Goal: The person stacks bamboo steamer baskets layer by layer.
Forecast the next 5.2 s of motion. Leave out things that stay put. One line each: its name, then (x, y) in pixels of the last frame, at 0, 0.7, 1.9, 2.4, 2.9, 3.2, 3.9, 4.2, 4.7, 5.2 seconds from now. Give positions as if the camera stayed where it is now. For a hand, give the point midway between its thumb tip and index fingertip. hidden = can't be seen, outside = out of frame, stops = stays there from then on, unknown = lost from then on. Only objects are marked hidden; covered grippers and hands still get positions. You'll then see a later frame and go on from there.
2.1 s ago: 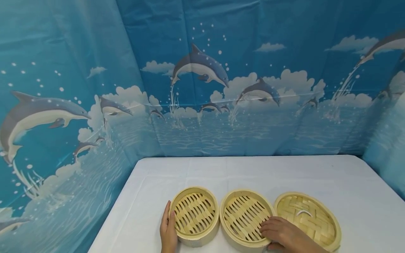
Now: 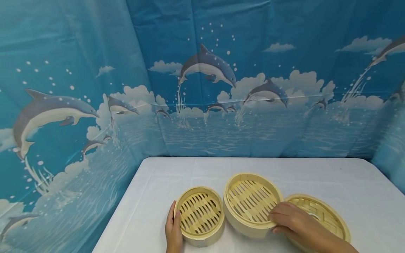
round slatted bamboo steamer basket: (252, 203) (227, 196) (204, 201) (200, 201) (198, 202) stops
right hand: (274, 226) (249, 219) (226, 222) (222, 223) (220, 224) (220, 226) (220, 222) (220, 222) (218, 224) (215, 227)

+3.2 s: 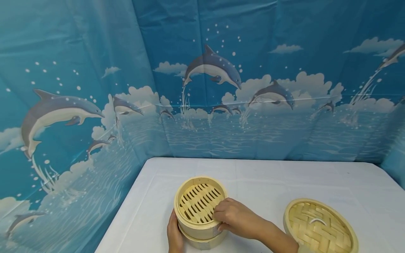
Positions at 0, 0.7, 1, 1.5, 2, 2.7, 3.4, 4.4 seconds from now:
right hand: (223, 229) (223, 225) (224, 225) (221, 228) (219, 230) (214, 232) (213, 232) (234, 209)

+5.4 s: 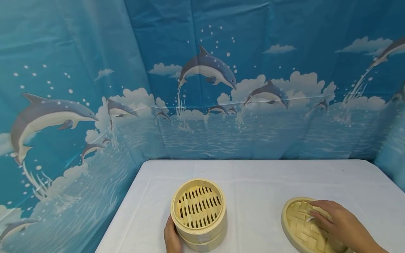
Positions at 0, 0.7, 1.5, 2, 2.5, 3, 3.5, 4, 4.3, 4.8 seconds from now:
woven bamboo steamer lid: (316, 225) (315, 225) (311, 222) (287, 202) (251, 186) (225, 186) (210, 193) (204, 196) (200, 196) (198, 197)
right hand: (314, 210) (315, 223) (317, 218) (288, 193) (255, 176) (228, 177) (213, 184) (206, 187) (202, 188) (199, 188)

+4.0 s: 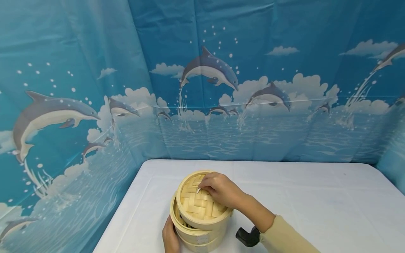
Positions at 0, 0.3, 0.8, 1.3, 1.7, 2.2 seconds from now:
woven bamboo steamer lid: (204, 197) (201, 198) (198, 198) (196, 200) stops
right hand: (206, 188) (202, 189) (200, 189) (197, 190) stops

